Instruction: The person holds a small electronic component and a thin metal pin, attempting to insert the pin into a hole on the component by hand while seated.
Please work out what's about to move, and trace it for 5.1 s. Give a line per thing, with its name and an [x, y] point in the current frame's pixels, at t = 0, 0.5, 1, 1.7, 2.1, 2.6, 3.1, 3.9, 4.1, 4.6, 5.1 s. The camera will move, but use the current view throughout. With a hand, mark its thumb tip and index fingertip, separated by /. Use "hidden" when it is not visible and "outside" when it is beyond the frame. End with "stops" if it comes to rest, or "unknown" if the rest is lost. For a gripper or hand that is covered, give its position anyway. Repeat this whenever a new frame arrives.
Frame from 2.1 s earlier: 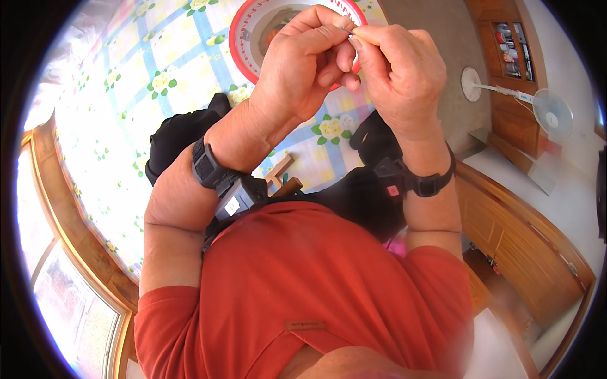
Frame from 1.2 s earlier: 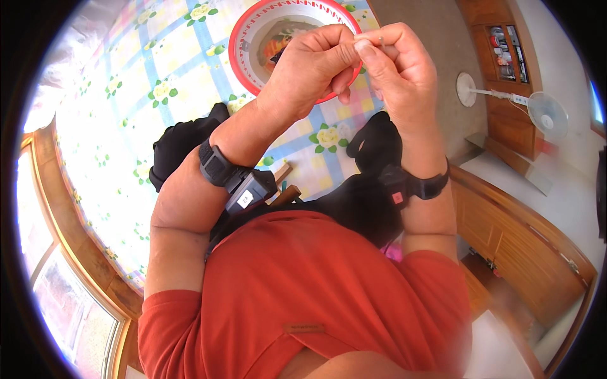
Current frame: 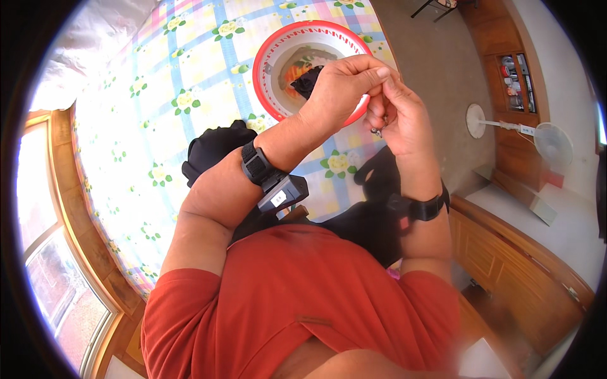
thin metal pick with keyring attachments: [381, 106] [384, 109] [371, 108] [368, 111] [371, 108] [371, 109] [370, 109] [373, 110] [371, 109] [371, 108] [386, 103]
left hand: [384, 72]/[392, 81] [346, 32]/[347, 39] [326, 27]/[332, 45] [349, 39]/[357, 26] [350, 41]/[360, 21] [346, 44]/[363, 20] [348, 44]/[363, 17] [347, 48]/[357, 17] [348, 47]/[357, 17] [342, 36]/[356, 16] [360, 58]/[367, 24]
right hand: [390, 78]/[374, 87] [383, 90]/[373, 94] [370, 101]/[355, 91] [367, 99]/[349, 95] [372, 98]/[352, 91] [372, 99]/[349, 91] [371, 100]/[353, 92] [370, 102]/[353, 98] [369, 101]/[351, 98] [372, 100]/[351, 95] [386, 102]/[374, 89]

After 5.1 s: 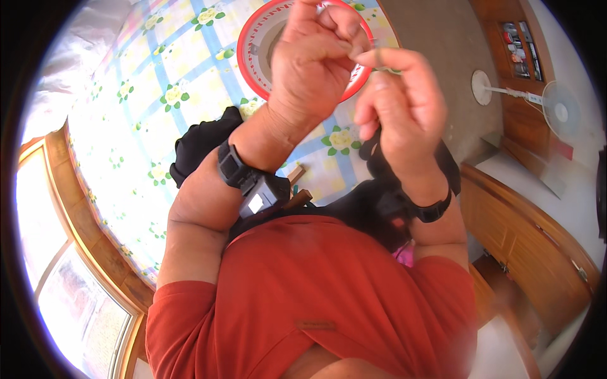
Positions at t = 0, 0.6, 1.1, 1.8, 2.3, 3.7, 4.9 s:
thin metal pick with keyring attachments: [381, 74] [385, 74] [375, 85] [391, 80] [411, 71] [405, 64] [396, 74]
left hand: [341, 23]/outside [316, 14]/outside [324, 13]/outside [339, 29]/outside [329, 3]/[341, 24] [369, 27]/[382, 2] [377, 33]/outside
right hand: [381, 73]/[364, 59] [385, 66]/[365, 64] [380, 76]/[357, 79] [392, 73]/[369, 67] [413, 59]/[386, 60] [408, 57]/[386, 54] [399, 70]/[373, 56]

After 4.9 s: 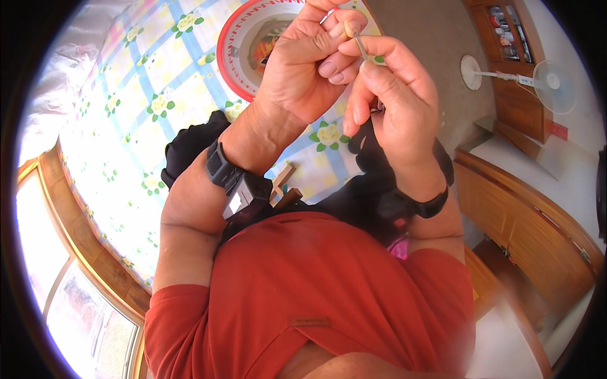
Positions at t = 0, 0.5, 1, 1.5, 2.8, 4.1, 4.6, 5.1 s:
thin metal pick with keyring attachments: [368, 64] [407, 51] [401, 55] [365, 68] [363, 207] [466, 180] [375, 77] [347, 66]
left hand: [342, 24]/outside [342, 22]/[360, 1] [340, 27]/[352, 37] [360, 33]/[375, 36] [383, 196]/[389, 190] [465, 186]/[482, 170] [369, 81]/[391, 61] [340, 68]/[363, 54]
right hand: [371, 60]/[343, 48] [416, 41]/[389, 34] [406, 43]/[380, 45] [364, 49]/[353, 41] [503, 208]/[482, 214] [522, 186]/[527, 168] [427, 30]/outside [383, 8]/outside

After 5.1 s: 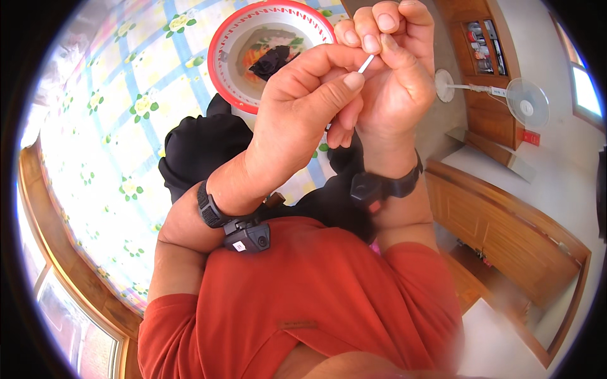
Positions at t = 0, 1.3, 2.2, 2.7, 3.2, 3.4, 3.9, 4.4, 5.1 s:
thin metal pick with keyring attachments: [358, 73] [374, 81] [363, 79] [372, 80] [370, 79] [370, 80] [355, 67] [362, 72] [375, 82]
left hand: [354, 73]/[372, 64] [369, 83]/[389, 82] [356, 72]/[377, 82] [366, 78]/[387, 81] [363, 79]/[385, 82] [366, 77]/[384, 86] [351, 56]/[371, 64] [361, 71]/[375, 72] [373, 79]/[390, 88]
right hand: [400, 31]/[411, 2] [414, 42]/[429, 18] [399, 38]/[420, 9] [402, 37]/[422, 11] [404, 32]/[417, 11] [407, 35]/[420, 13] [419, 49]/[428, 25] [423, 62]/[440, 23] [408, 65]/[436, 27]

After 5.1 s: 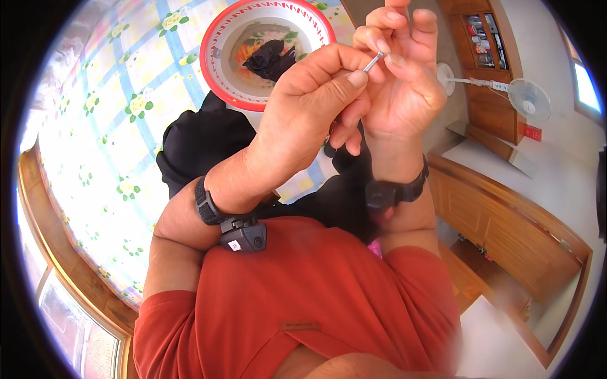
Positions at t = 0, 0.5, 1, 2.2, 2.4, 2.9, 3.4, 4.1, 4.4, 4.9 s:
left hand: [360, 71]/[380, 80] [353, 72]/[368, 76] [363, 82]/[375, 82] [359, 72]/[370, 73] [353, 72]/[367, 68] [362, 71]/[375, 74] [363, 73]/[375, 79] [362, 75]/[379, 77] [367, 74]/[385, 75] [364, 78]/[386, 70]
right hand: [400, 54]/[430, 13] [385, 50]/[421, 17] [400, 48]/[433, 19] [396, 60]/[425, 24] [386, 39]/[411, 15] [392, 39]/[429, 23] [390, 38]/[417, 31] [408, 48]/[435, 22] [469, 70]/[440, 23] [482, 100]/[443, 25]

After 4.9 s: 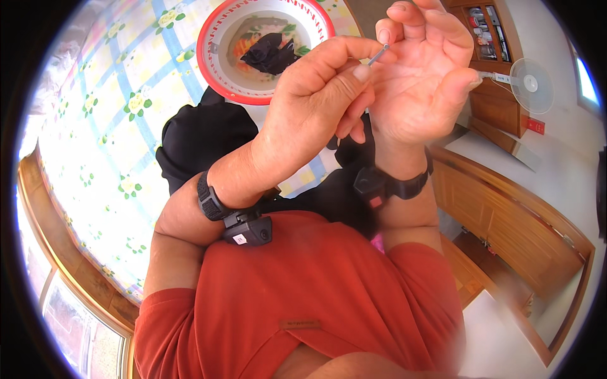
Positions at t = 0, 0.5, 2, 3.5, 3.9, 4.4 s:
right hand: [486, 90]/[443, 12] [493, 93]/[443, 9] [477, 56]/[432, 4] [476, 66]/[434, 13] [474, 66]/[432, 11] [448, 119]/[432, 21]

